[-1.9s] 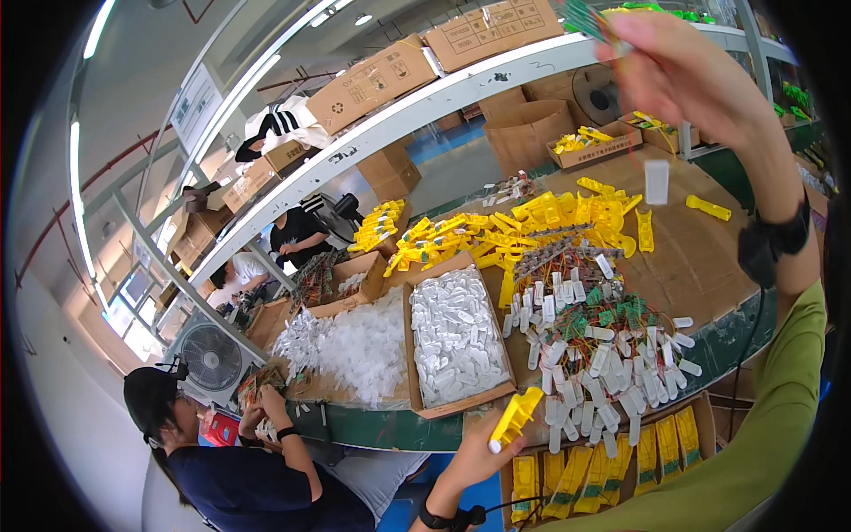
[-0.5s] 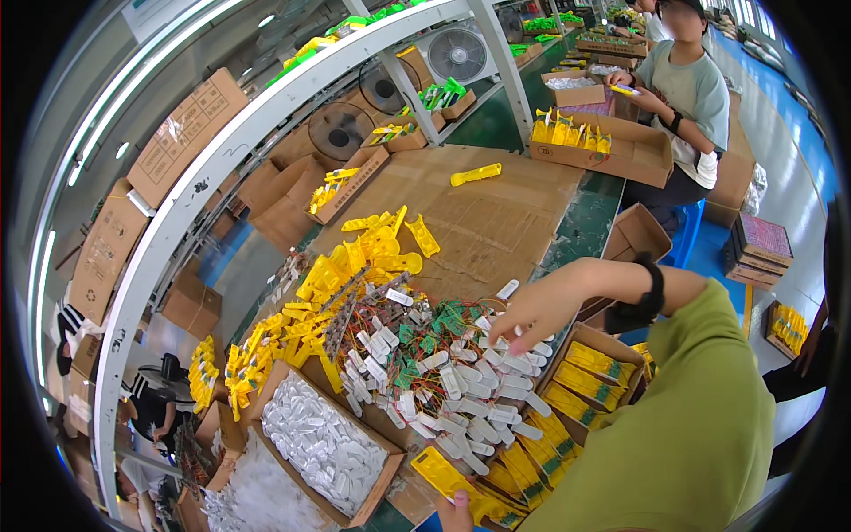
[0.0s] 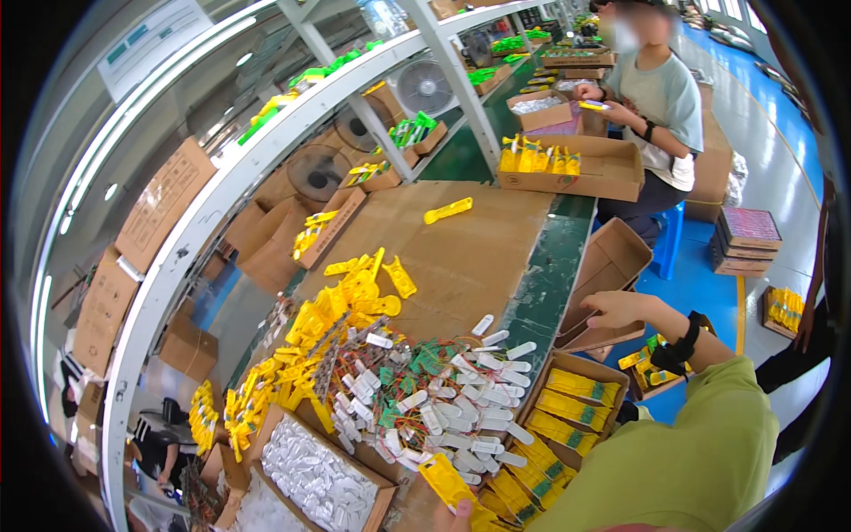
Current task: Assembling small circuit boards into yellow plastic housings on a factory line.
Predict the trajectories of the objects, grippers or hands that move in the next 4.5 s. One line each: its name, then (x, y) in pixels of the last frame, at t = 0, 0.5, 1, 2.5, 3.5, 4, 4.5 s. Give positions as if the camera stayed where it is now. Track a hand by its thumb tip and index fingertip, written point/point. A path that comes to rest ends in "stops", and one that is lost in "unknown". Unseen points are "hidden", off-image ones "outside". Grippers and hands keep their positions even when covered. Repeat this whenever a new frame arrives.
yellow plastic housing: (449, 484) (456, 494) (473, 476) (494, 474) (486, 482) (477, 488) (469, 502)
left hand: (460, 503)/(462, 498) (470, 511)/(470, 506) (483, 496)/(486, 491) (507, 493)/(496, 483) (507, 498)/(508, 486) (494, 501)/(500, 491) (490, 511)/(493, 505)
right hand: (590, 324)/(583, 306) (540, 316)/(528, 294) (576, 365)/(577, 365) (572, 371)/(566, 363) (577, 373)/(573, 367) (484, 316)/(484, 316) (416, 343)/(418, 332)

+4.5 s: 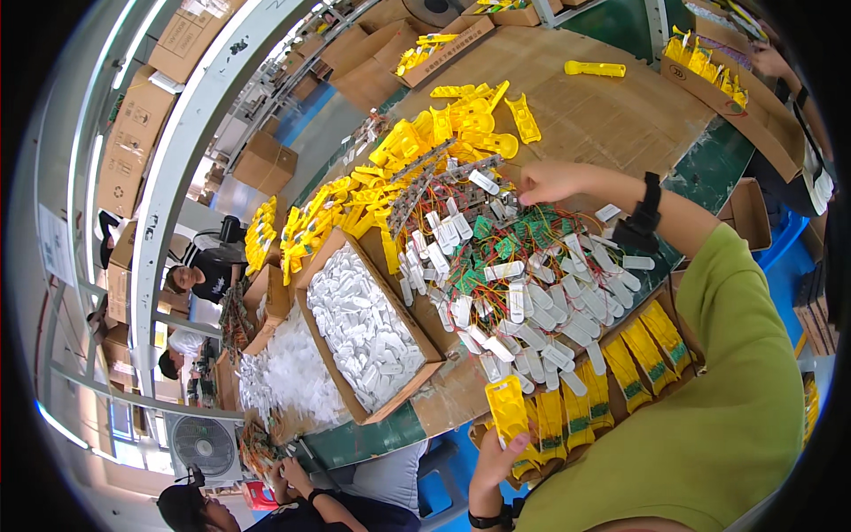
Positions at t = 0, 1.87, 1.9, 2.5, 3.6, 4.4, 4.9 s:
yellow plastic housing: (508, 411) (455, 288) (452, 288) (478, 244) (484, 268) (472, 318) (448, 351)
green circuit board with wires and white tab: hidden (579, 68) (577, 64) (598, 75) (575, 246) (559, 332) (530, 367)
left hand: (524, 434)/(528, 423) (512, 324)/(500, 298) (509, 325)/(498, 299) (538, 282)/(518, 258) (584, 286)/(549, 244) (541, 376)/(527, 322) (497, 396)/(501, 353)
right hand: (523, 199)/(529, 187) (588, 70)/(584, 61) (590, 62)/(586, 53) (613, 84)/(608, 70) (602, 236)/(568, 219) (567, 358)/(585, 326) (538, 387)/(563, 360)

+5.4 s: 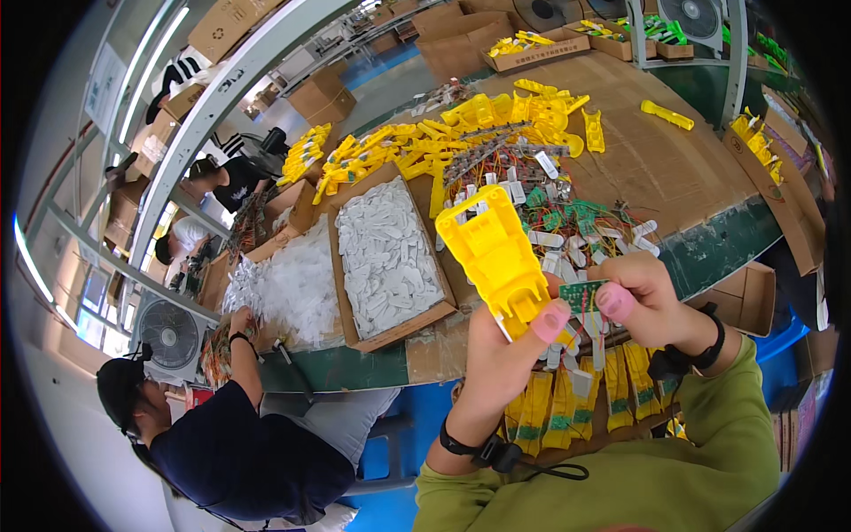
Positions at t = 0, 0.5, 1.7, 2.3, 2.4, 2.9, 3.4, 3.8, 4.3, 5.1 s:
yellow plastic housing: (499, 262) (498, 300) (518, 254) (511, 250) (510, 251) (556, 250) (615, 226) (617, 234) (602, 238) (566, 286)
green circuit board with wires and white tab: (581, 297) (577, 285) (562, 350) (537, 330) (536, 329) (566, 335) (604, 301) (607, 317) (607, 320) (614, 344)
left hand: (563, 311)/(554, 284) (565, 302)/(537, 278) (455, 316)/(571, 281) (460, 277)/(553, 269) (463, 274)/(555, 267) (496, 273)/(547, 223) (588, 327)/(573, 312) (585, 340)/(576, 316) (597, 342)/(579, 293) (596, 355)/(588, 303)
right hand: (597, 300)/(619, 306) (599, 285)/(618, 300) (585, 367)/(606, 354) (554, 342)/(580, 344) (553, 341)/(580, 342) (584, 349)/(542, 316) (627, 308)/(593, 276) (625, 329)/(600, 268) (621, 331)/(604, 262) (620, 351)/(597, 305)

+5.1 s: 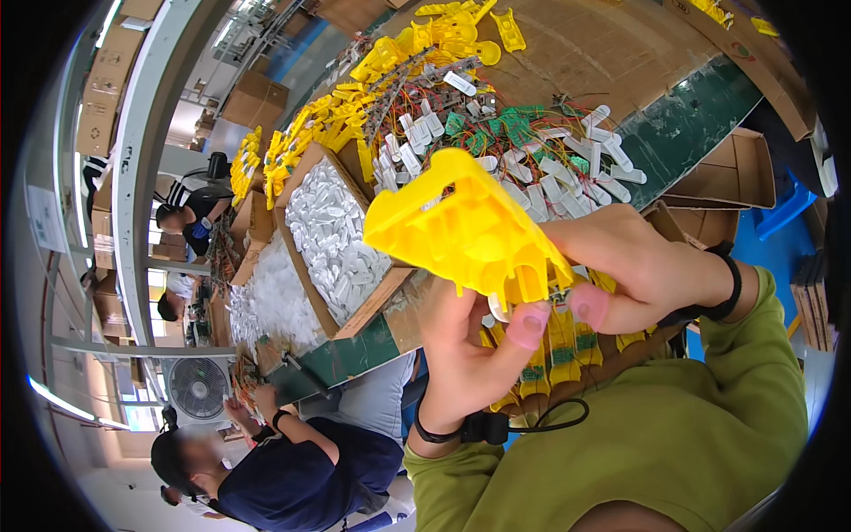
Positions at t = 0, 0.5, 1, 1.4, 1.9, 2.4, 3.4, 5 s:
yellow plastic housing: (472, 233) (417, 203) (358, 214) (453, 220) (538, 252) (572, 281) (612, 240) (615, 266)
green circuit board with wires and white tab: (558, 290) (518, 266) (445, 249) (492, 272) (540, 302) (575, 324) (633, 280) (635, 299)
left hand: (538, 307)/(509, 245) (505, 312)/(453, 222) (449, 279)/(391, 262) (503, 295)/(462, 271) (557, 324)/(527, 291) (574, 337)/(559, 310) outside/(447, 519) unknown
right hand: (573, 294)/(518, 246) (583, 312)/(533, 283) (582, 305)/(546, 288) (578, 260)/(528, 264) (532, 212)/(547, 187) (570, 236)/(558, 265) (601, 189)/(578, 203) (605, 230)/(592, 241)

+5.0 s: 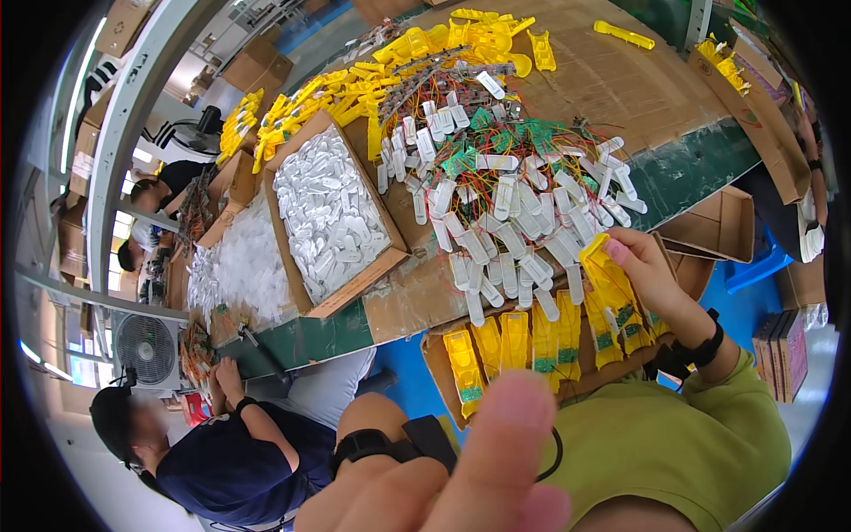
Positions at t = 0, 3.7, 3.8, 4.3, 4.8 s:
yellow plastic housing: (609, 282) (629, 313) stops
green circuit board with wires and white tab: (625, 315) (650, 314) stops

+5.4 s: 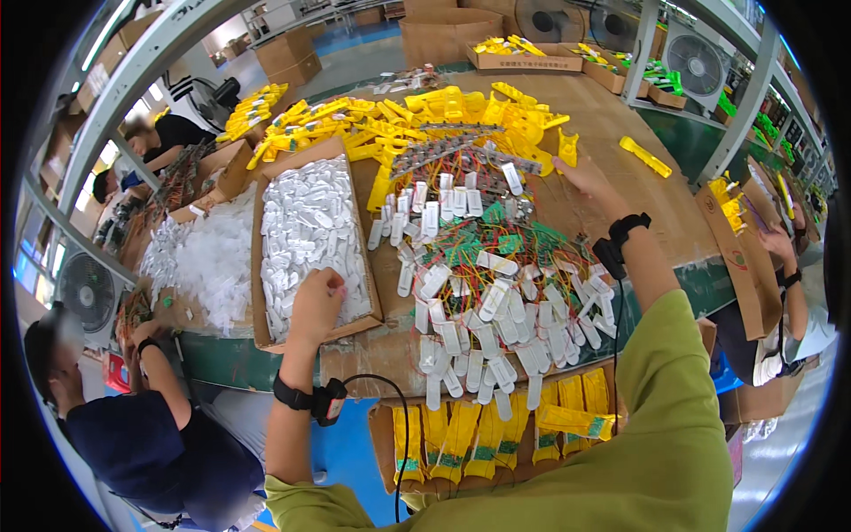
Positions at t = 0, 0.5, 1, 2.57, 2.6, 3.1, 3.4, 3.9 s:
yellow plastic housing: (568, 149) (553, 142) (573, 169) (591, 408) (589, 407) (538, 453) (537, 450) (562, 436)
left hand: (340, 290)/(335, 281) (335, 291)/(334, 285) (339, 278)/(342, 284) (501, 397)/(516, 379) (501, 398)/(516, 380) (508, 453)/(510, 441) (503, 439)/(504, 428) (514, 421)/(503, 415)
right hand: (554, 160)/(572, 157) (543, 156)/(557, 141) (572, 171)/(590, 166) (588, 411)/(563, 340) (588, 411)/(562, 340) (558, 466)/(518, 426) (556, 462)/(515, 414) (569, 443)/(526, 366)

